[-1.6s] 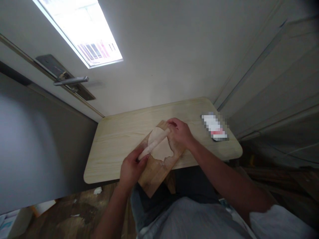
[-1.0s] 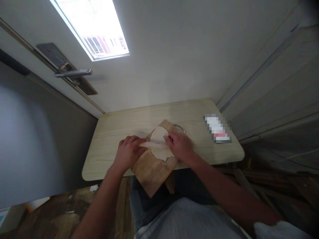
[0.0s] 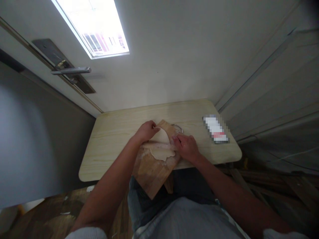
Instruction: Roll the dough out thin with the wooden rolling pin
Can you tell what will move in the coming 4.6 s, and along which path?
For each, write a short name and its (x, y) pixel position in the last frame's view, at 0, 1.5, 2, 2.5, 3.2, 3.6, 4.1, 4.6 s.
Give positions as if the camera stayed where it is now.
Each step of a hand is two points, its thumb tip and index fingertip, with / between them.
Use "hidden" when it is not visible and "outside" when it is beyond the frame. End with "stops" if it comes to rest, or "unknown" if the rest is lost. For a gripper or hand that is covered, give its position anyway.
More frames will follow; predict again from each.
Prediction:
wooden rolling pin: (159, 146) (155, 154) (151, 151) (155, 151) (153, 147) (154, 142) (155, 137) (155, 138)
flat sheet of dough: (161, 144) (160, 152) (161, 154) (160, 154) (161, 154) stops
left hand: (159, 128)/(156, 128) (140, 159)/(146, 152) (139, 159)/(141, 151) (148, 155)/(143, 152) (152, 148)/(143, 148) (150, 139)/(142, 141) (145, 131)/(144, 131) (147, 133)/(146, 128)
right hand: (174, 137)/(176, 144) (166, 138)/(169, 144) (161, 135)/(165, 136) (161, 141)/(163, 132) (159, 136)/(161, 127) (159, 131)/(161, 122) (158, 124)/(161, 119) (157, 127)/(162, 119)

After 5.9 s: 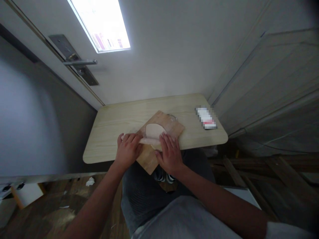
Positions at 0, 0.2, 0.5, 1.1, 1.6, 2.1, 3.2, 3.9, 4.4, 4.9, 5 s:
wooden rolling pin: (152, 141) (156, 139) (164, 135) (158, 128) (156, 129) (148, 128) (143, 120) (154, 130) (153, 131) (155, 130) (156, 131)
flat sheet of dough: (156, 136) (158, 138) (158, 138) (157, 142) (155, 144) (154, 143) (156, 140) stops
left hand: (141, 143)/(142, 138) (144, 138)/(147, 133) (153, 134)/(156, 129) (144, 133)/(145, 130) (143, 135)/(144, 133) (142, 136)/(139, 135) (145, 138)/(143, 139) (143, 143)/(144, 140) (140, 136)/(140, 131) (153, 129)/(152, 125) (153, 131)/(151, 124)
right hand: (156, 151)/(159, 137) (165, 151)/(165, 142) (171, 145)/(173, 138) (167, 141)/(168, 136) (166, 144)/(165, 141) (162, 139)/(158, 136) (157, 129)/(157, 123) (166, 125)/(161, 121) (163, 125)/(166, 128) (162, 124)/(165, 121) (163, 129)/(163, 124)

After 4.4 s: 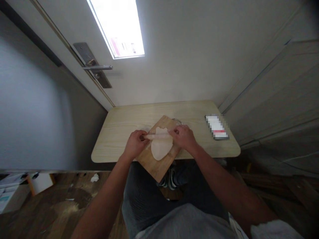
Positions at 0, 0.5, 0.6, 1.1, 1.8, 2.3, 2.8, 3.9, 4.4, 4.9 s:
wooden rolling pin: (159, 136) (162, 136) (163, 137) (162, 131) (163, 136) (162, 129) (163, 134) (158, 139) (155, 137) (159, 140)
left hand: (146, 140)/(147, 135) (160, 135)/(159, 130) (160, 137)/(158, 129) (159, 126)/(158, 121) (160, 138)/(158, 128) (159, 123)/(158, 117) (159, 133)/(158, 126) (154, 143)/(151, 138) (151, 137)/(148, 131) (159, 144)/(153, 134)
right hand: (170, 131)/(173, 134) (170, 130)/(172, 127) (170, 136)/(171, 130) (164, 134)/(167, 125) (166, 149)/(168, 135) (164, 129)/(166, 120) (166, 141)/(167, 130) (167, 127)/(167, 122) (153, 121)/(154, 114) (161, 127)/(162, 120)

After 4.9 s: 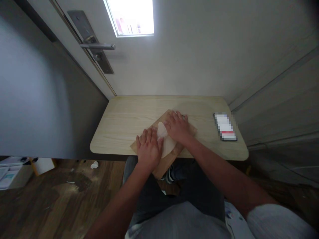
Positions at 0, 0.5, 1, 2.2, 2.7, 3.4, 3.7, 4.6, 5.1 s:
wooden rolling pin: (162, 136) (157, 132) (158, 130) (156, 128) (160, 133) (157, 129) (160, 136) (167, 143) (163, 138)
left hand: (162, 140)/(157, 129) (152, 132)/(148, 125) (157, 135)/(151, 126) (156, 133)/(150, 124) (162, 138)/(155, 127) (157, 134)/(152, 124) (161, 138)/(155, 128) (168, 154)/(163, 145) (155, 153)/(154, 139)
right hand: (166, 122)/(167, 115) (154, 116)/(157, 108) (157, 119)/(160, 110) (157, 118)/(160, 109) (161, 122)/(164, 113) (158, 118)/(160, 110) (162, 122)/(164, 115) (165, 119)/(167, 112) (171, 123)/(170, 124)

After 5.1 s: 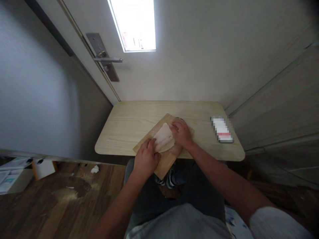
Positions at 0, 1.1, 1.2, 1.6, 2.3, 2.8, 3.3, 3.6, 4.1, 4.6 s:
wooden rolling pin: (163, 139) (167, 135) (168, 135) (168, 136) (170, 134) (170, 131) (170, 132) (170, 134) (168, 126) (169, 129)
flat sheet of dough: (164, 137) (168, 136) (170, 139) (171, 141) (172, 143) (172, 142) (172, 142) (171, 143) (171, 140) (170, 141)
left hand: (156, 153)/(155, 140) (158, 141)/(170, 126) (159, 143)/(172, 128) (165, 142)/(165, 128) (165, 132)/(163, 131) (166, 126)/(164, 122) (166, 128)/(164, 124) (167, 135)/(165, 128) (164, 120)/(162, 118) (165, 125)/(162, 123)
right hand: (171, 125)/(170, 127) (173, 127)/(177, 131) (174, 127)/(178, 131) (175, 127)/(177, 129) (177, 124)/(177, 124) (173, 120)/(176, 116) (173, 121)/(177, 119) (175, 131)/(178, 124) (172, 119)/(175, 116) (172, 124)/(175, 121)

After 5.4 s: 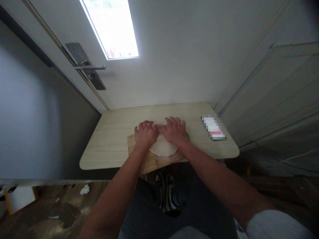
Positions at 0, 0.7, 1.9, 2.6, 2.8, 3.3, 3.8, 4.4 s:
wooden rolling pin: (160, 130) (161, 133) (159, 130) (165, 148) (165, 147) (164, 146) (159, 150) (156, 142)
flat sheet of dough: (163, 143) (163, 145) (162, 144) (164, 144) (163, 145) (160, 145) (155, 144) (155, 150)
left hand: (157, 126)/(154, 124) (157, 130)/(155, 127) (153, 124)/(152, 124) (160, 145)/(157, 139) (156, 138)/(155, 133) (154, 138)/(153, 138) (143, 144)/(143, 146) (144, 135)/(141, 139)
right hand: (161, 125)/(166, 119) (163, 130)/(168, 124) (161, 123)/(166, 119) (167, 153)/(171, 141) (171, 152)/(171, 145) (172, 152)/(171, 145) (171, 156)/(170, 149) (167, 147)/(167, 141)

